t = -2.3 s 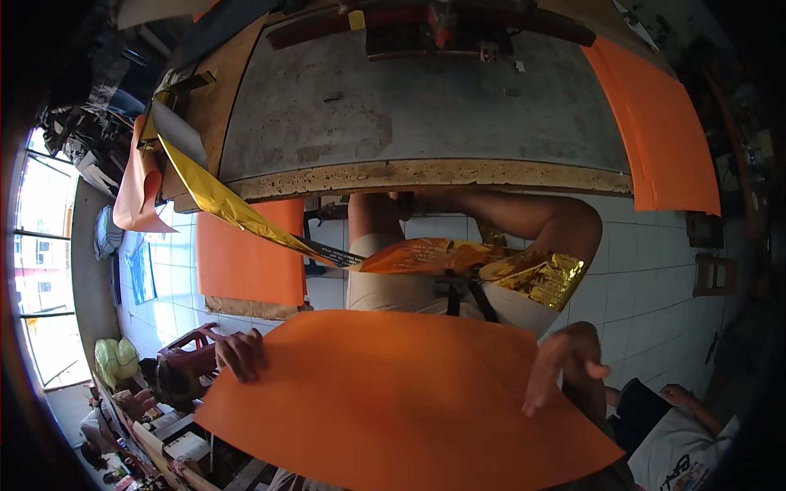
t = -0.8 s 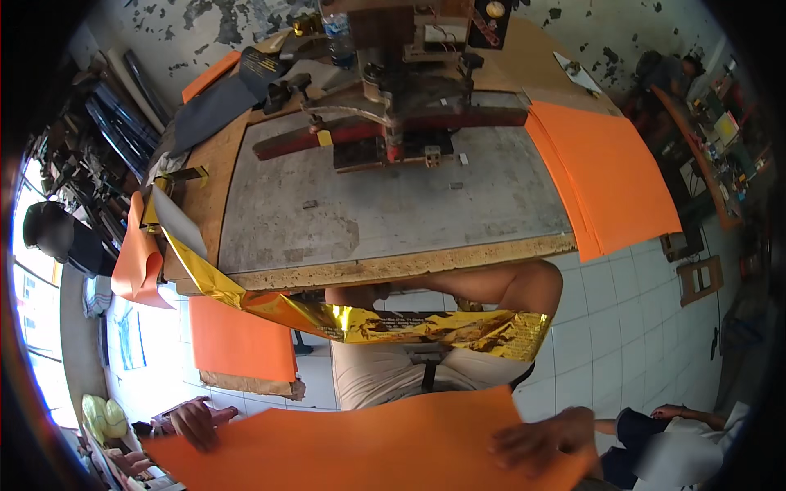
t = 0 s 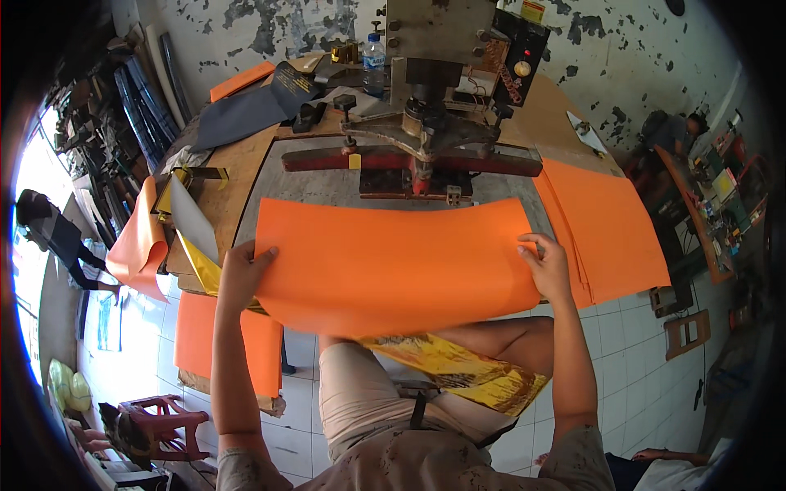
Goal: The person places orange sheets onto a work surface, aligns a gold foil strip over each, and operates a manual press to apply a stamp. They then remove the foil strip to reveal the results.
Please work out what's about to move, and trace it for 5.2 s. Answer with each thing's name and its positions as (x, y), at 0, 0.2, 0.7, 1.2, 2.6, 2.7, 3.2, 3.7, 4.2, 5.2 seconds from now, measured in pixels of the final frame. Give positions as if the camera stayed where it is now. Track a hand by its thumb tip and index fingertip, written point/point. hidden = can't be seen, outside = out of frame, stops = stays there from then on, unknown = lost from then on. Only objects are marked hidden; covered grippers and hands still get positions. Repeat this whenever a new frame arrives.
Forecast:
orange sheet: (395, 264) (385, 253) (365, 195) (350, 190) (359, 174) (358, 175) (360, 174) (359, 176) (347, 163) (347, 163)
gold foil strip: (411, 350) (411, 350) (411, 350) (411, 350) (411, 350) (411, 350) (411, 350) (411, 350) (342, 331) (378, 269)
left hand: (274, 248)/(274, 249) (264, 203)/(264, 207) (264, 141)/(265, 138) (265, 134)/(262, 134) (311, 245)/(301, 225) (309, 246)/(300, 226) (312, 248)/(306, 227) (312, 248)/(307, 229) (253, 294)/(246, 289) (254, 231)/(254, 202)
right hand: (522, 247)/(524, 230) (504, 209)/(499, 201) (473, 164)/(470, 151) (469, 154)/(464, 141) (474, 249)/(478, 224) (472, 251)/(475, 224) (472, 252)/(477, 225) (474, 252)/(478, 228) (439, 351)/(447, 337) (591, 295)/(594, 305)

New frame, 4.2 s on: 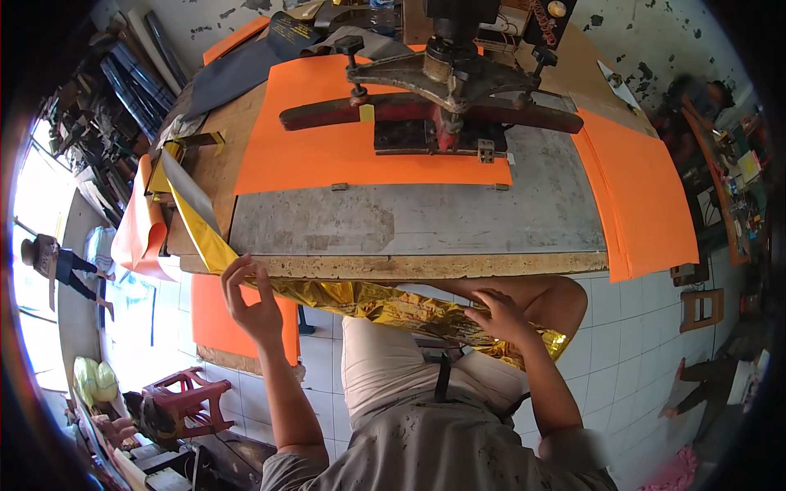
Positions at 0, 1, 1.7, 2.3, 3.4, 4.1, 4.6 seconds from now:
gold foil strip: (362, 301) (401, 236) (398, 174) (394, 185) (393, 187) (403, 175) (397, 175)
left hand: (262, 270)/(253, 265) (256, 200)/(254, 167) (289, 176)/(276, 153) unknown
right hand: (466, 317)/(474, 301) (629, 272)/(630, 282) (593, 161)/(600, 165) (588, 157)/(595, 162) (588, 160)/(595, 164) (609, 147)/(608, 149) (537, 223)/(549, 202)

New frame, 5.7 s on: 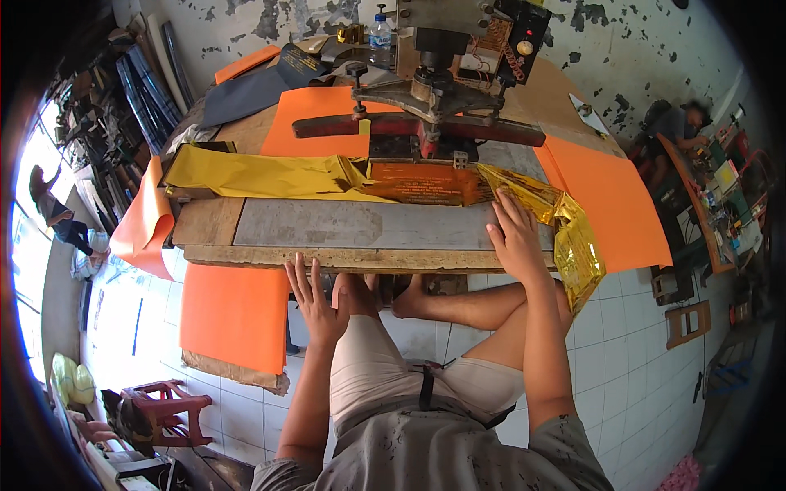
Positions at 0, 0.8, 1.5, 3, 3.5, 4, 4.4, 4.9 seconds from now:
gold foil strip: (387, 182) (382, 220) (361, 263) (309, 348) (306, 360) (339, 320) stops
left hand: (342, 287)/(314, 260) (457, 332)/(453, 291) (470, 355)/(486, 351) (166, 345)/(168, 329) (171, 340)/(176, 337) (148, 318)/(146, 307) (257, 182)/(248, 173) (264, 169)/(250, 163)
right hand: (491, 227)/(496, 205) (476, 318)/(491, 276) (522, 329)/(535, 295) (471, 331)/(474, 314) (512, 293)/(538, 270) (529, 280)/(542, 262) (490, 184)/(495, 175) (466, 173)/(474, 170)

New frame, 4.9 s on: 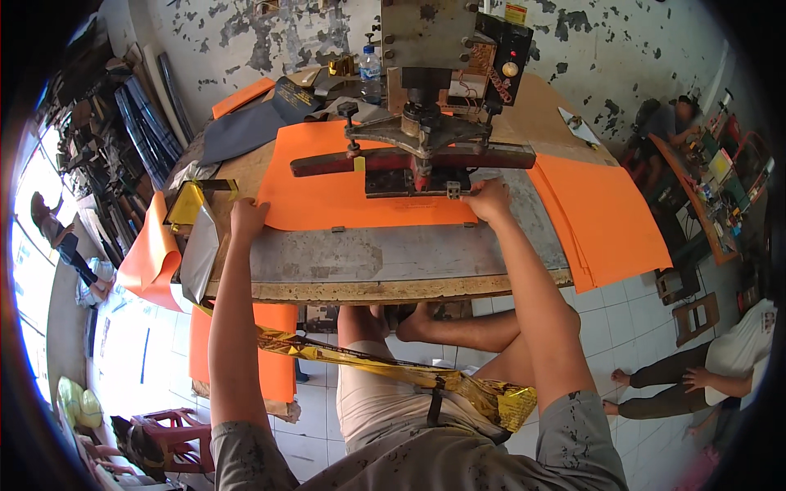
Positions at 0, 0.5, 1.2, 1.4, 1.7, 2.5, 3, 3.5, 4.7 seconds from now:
orange sheet: (356, 179) (359, 180) (377, 285) (379, 282) (402, 292) (596, 218) (597, 222) (598, 218) (595, 212)
orange sheet: (260, 362) (260, 362) (260, 362) (260, 362) (260, 362) (260, 362) (260, 362) (245, 349) (197, 337)
left hand: (266, 203)/(253, 198) (249, 201)/(244, 192) (245, 346)/(234, 316) (241, 345)/(229, 314) (246, 349)/(243, 316) (438, 395)/(445, 388) (277, 370)/(264, 359) (284, 373)/(265, 361) (210, 384)/(217, 390)
right hand: (462, 198)/(470, 194) (473, 200)/(474, 194) (498, 326)/(493, 296) (495, 326)/(491, 293) (519, 337)/(518, 305) (618, 245)/(628, 230) (638, 241)/(640, 232) (633, 237)/(636, 228) (305, 424)/(286, 398)

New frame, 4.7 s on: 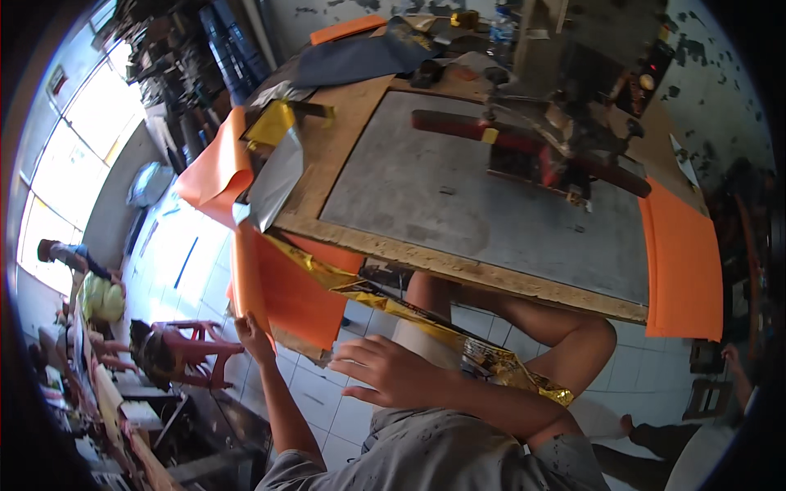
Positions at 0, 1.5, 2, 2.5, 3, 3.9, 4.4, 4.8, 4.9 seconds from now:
orange sheet: (249, 276) (157, 308) (136, 268) (227, 302) (557, 292) (609, 226) (529, 287) (529, 294) (517, 295)
orange sheet: hidden (246, 299) (288, 296) (313, 306) stops
left hand: (246, 315)/(251, 322) (191, 338)/(187, 332) (182, 339)/(178, 333) (274, 346)/(240, 306) (480, 345)/(441, 320) (386, 165)/(380, 156) (535, 340)/(553, 297) (528, 322)/(518, 269) (550, 350)/(552, 297)
right hand: (348, 396)/(336, 364) (285, 297)/(293, 284) (333, 312)/(336, 307) (386, 346)/(377, 320) (612, 321)/(610, 286) (686, 271)/(679, 251) (607, 317)/(604, 297) stops

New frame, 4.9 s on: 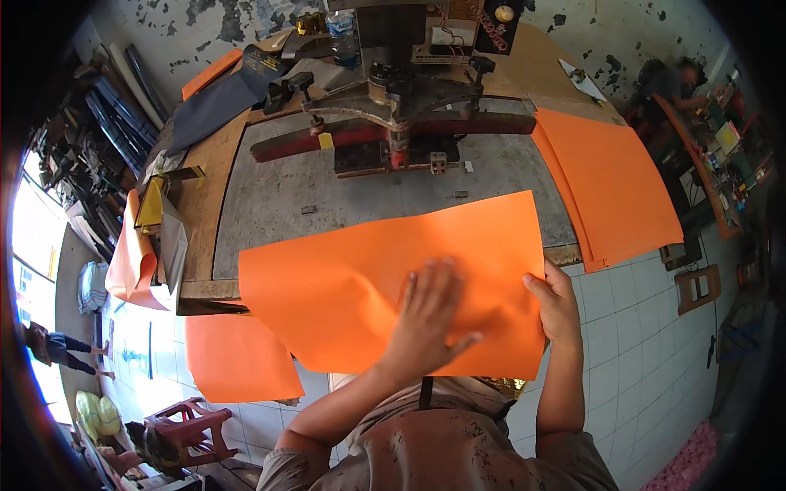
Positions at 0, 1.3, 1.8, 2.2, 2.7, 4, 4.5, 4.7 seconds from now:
orange sheet: (395, 292) (451, 281) (455, 389) (421, 432) (449, 436) (339, 183) (330, 169) (336, 164)
left hand: (473, 327)/(452, 275) (371, 289)/(356, 288) (342, 410)/(352, 402) (314, 457)/(346, 446) (275, 463)/(285, 450) (234, 119)/(232, 124) (233, 111)/(232, 114) (233, 113)/(229, 113)
right hand: (526, 275)/(522, 255) (566, 272)/(557, 265) (605, 363)/(601, 363) (535, 470)/(505, 451) (613, 456)/(592, 468) (456, 120)/(457, 113) (443, 109)/(436, 94) (450, 109)/(443, 90)

